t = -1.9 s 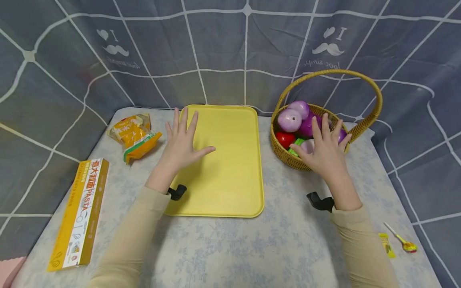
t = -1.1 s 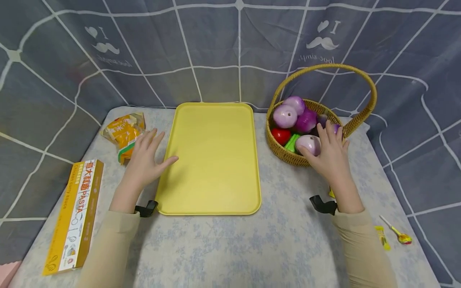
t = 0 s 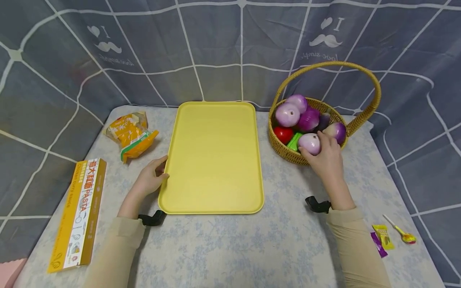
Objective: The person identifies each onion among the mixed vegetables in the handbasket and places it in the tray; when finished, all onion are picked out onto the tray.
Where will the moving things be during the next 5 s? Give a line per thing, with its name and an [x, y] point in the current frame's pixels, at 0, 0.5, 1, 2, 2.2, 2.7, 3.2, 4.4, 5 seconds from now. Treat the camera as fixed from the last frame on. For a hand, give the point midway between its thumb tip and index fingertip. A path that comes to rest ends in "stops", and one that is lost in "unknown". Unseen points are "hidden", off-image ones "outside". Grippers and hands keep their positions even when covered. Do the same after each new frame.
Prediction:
pale lilac peeled onion: [309, 144] [304, 138] [257, 130] [202, 126] stops
white and purple peeled onion: [336, 133] [336, 133] [336, 133] [336, 133] [336, 133] [336, 133] hidden [326, 125] [246, 121]
right hand: [309, 140] [302, 136] [254, 129] [202, 124] [204, 125] [256, 120] [317, 119] [324, 123] [246, 120]

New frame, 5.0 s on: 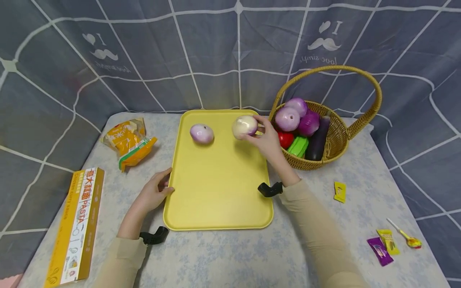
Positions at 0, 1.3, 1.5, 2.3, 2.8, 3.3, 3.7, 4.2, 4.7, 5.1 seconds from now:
white and purple peeled onion: [245, 127] [229, 131] stops
dark purple onion: [308, 123] [308, 123] [308, 123] [308, 123] [308, 123] [312, 122] [294, 126] [239, 140] [248, 138] [245, 135]
right hand: [245, 125] [245, 127] [271, 122] [308, 119] [306, 121] [309, 121] [291, 124] [236, 138] [245, 135] [244, 133]

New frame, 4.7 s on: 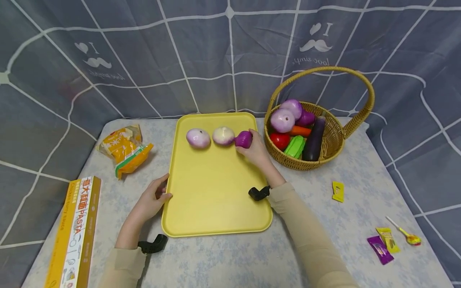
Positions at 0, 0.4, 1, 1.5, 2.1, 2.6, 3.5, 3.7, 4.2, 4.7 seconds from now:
round lilac peeled onion: [282, 121] [282, 121] [282, 121] [282, 121] [282, 120] [282, 119] [209, 150] [197, 159] [194, 160] [194, 161]
right hand: [241, 137] [241, 136] [240, 137] [275, 121] [284, 120] [280, 118] [207, 149] [195, 157] [193, 159] [253, 127]

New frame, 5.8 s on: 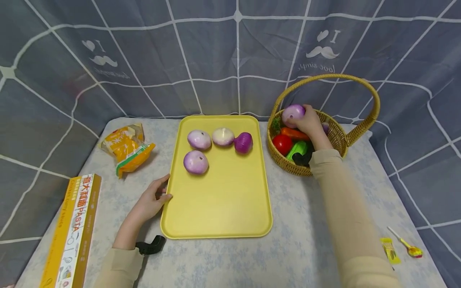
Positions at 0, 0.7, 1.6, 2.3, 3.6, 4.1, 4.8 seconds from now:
light purple peeled onion: [293, 115] [299, 116] [227, 163] [221, 161] stops
dark purple onion: [310, 124] [310, 124] [310, 124] [310, 124] [310, 124] [302, 121] [307, 114]
right hand: [294, 111] [300, 112] [228, 161] [224, 156] [308, 113] [305, 122] [310, 116]

